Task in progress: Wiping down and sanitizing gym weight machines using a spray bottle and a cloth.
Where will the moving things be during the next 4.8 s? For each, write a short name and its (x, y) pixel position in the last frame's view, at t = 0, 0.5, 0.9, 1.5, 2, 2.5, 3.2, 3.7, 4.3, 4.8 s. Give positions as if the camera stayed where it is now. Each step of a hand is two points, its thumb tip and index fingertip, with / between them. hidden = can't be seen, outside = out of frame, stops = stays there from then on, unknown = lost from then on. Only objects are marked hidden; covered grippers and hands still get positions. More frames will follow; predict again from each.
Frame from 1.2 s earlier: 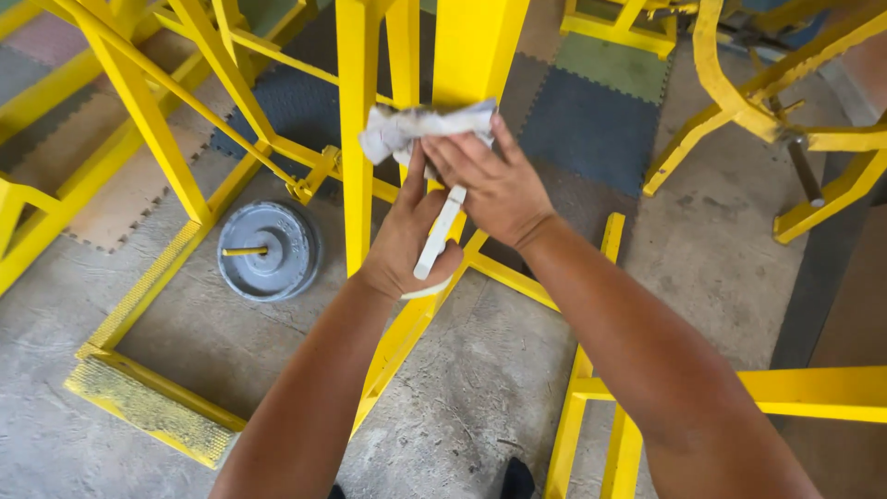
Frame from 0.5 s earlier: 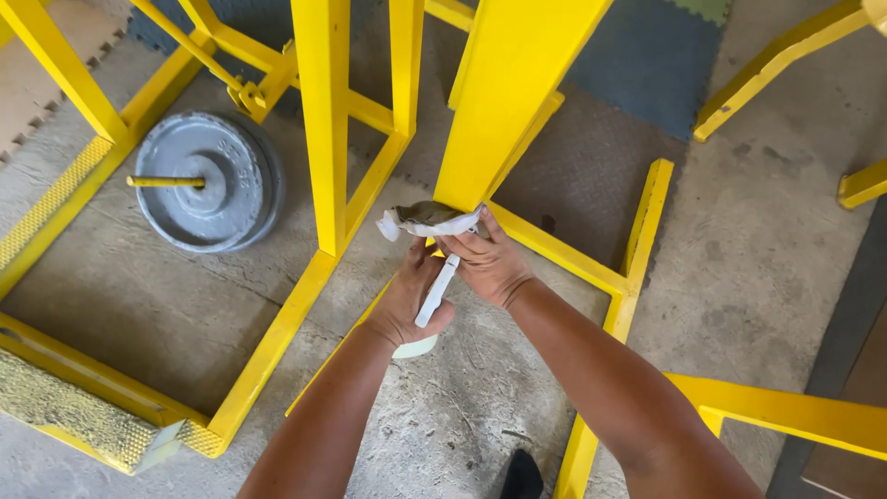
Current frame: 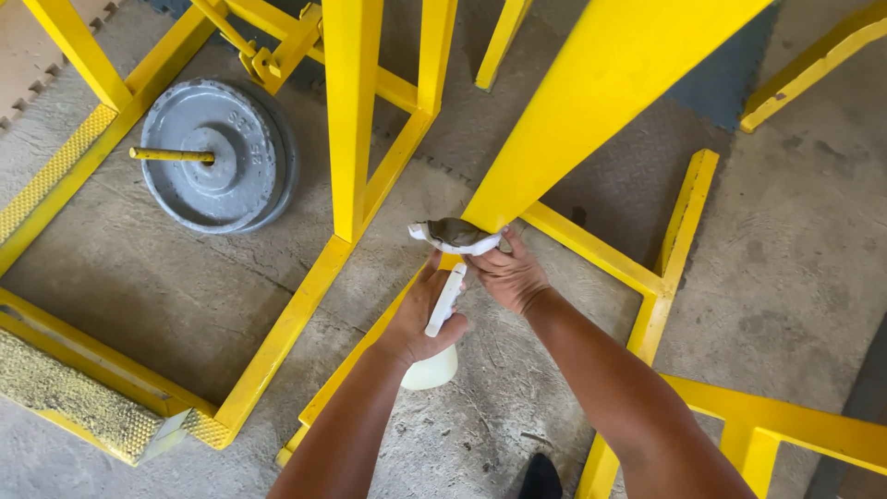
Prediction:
white spray bottle: (435, 333) (431, 347) (422, 341) (376, 482) (358, 488) outside outside (362, 485) (361, 468) outside
white cleaning cloth: (459, 237) (446, 251) (457, 265) (462, 307) (410, 348) (448, 435) (424, 393) (419, 415) (504, 311) (441, 433)
left hand: (459, 318)/(461, 286) (456, 328)/(457, 289) (453, 337)/(460, 285) (396, 465)/(405, 419) (371, 469)/(368, 435) (366, 498)/(370, 457) (383, 477)/(383, 443) (385, 460)/(385, 436) (395, 462)/(400, 427) outside/(410, 486)
right hand: (487, 267)/(466, 258) (464, 288)/(462, 248) (432, 310)/(447, 265) (444, 325)/(462, 287) (406, 369)/(415, 339) (446, 447)/(436, 431) (417, 406)/(451, 385) (399, 455)/(403, 408) (469, 317)/(504, 286) (442, 487)/(418, 449)

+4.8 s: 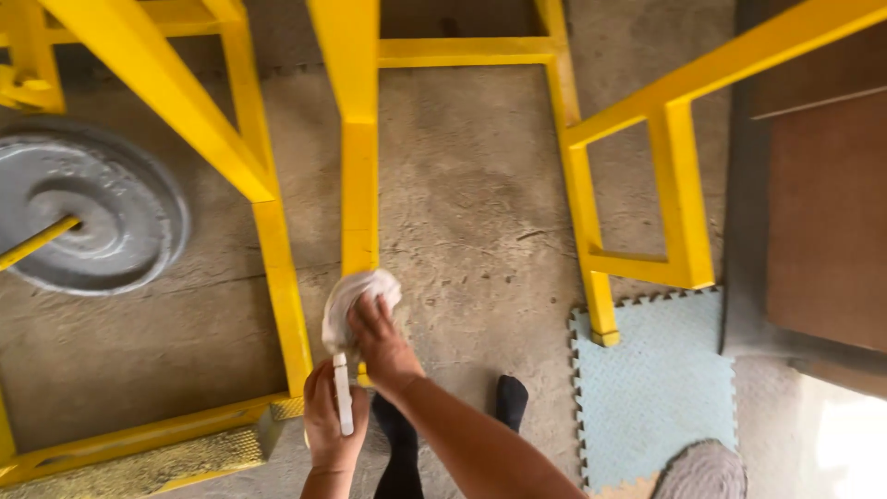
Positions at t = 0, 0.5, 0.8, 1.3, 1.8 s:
white spray bottle: (340, 405) (490, 393) (590, 386) (612, 316) (613, 299)
white cleaning cloth: (359, 306) (591, 308) (667, 284) (642, 275) (653, 280)
left hand: (355, 385)/(339, 360) (512, 379)/(502, 349) (615, 374)/(612, 351) (633, 304)/(622, 287) (638, 286)/(623, 279)
right hand: (383, 345)/(347, 330) (605, 313)/(589, 300) (654, 301)/(662, 272) (638, 306)/(642, 280) (640, 309)/(645, 288)

